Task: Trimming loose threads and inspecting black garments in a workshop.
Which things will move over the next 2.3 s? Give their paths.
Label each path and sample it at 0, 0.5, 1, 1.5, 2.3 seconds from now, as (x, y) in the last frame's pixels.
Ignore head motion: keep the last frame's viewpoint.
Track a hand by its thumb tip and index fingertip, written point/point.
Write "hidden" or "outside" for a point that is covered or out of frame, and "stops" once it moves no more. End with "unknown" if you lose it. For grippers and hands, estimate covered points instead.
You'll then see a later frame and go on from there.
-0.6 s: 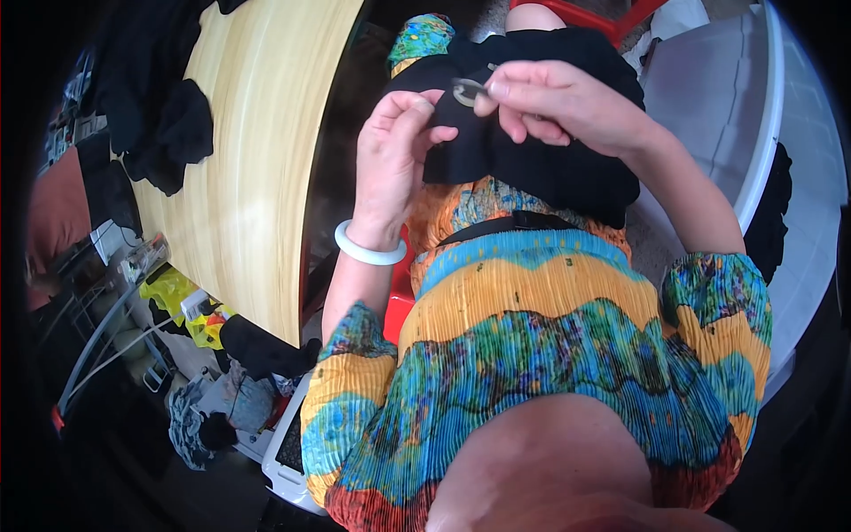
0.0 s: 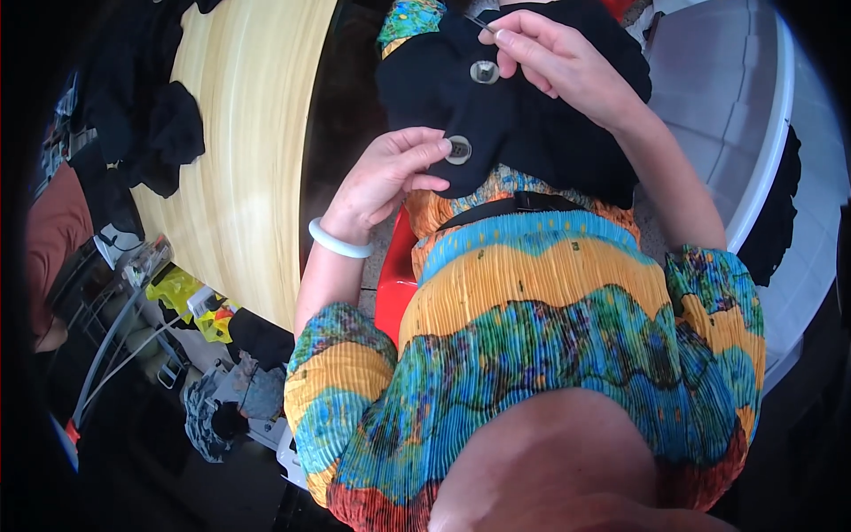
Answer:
black garment with round buttons: (519, 106) (515, 70) (516, 69) (503, 43) (526, 46)
small metal thread snips: (489, 29) (515, 91) (523, 67) (518, 94) (503, 109)
left hand: (443, 137)/(452, 137) (443, 98)/(460, 86) (451, 111)/(463, 88) (423, 107)/(420, 62) (426, 115)/(417, 73)
right hand: (504, 40)/(487, 40) (497, 113)/(486, 65) (523, 68)/(506, 27) (520, 124)/(521, 83) (511, 138)/(515, 111)

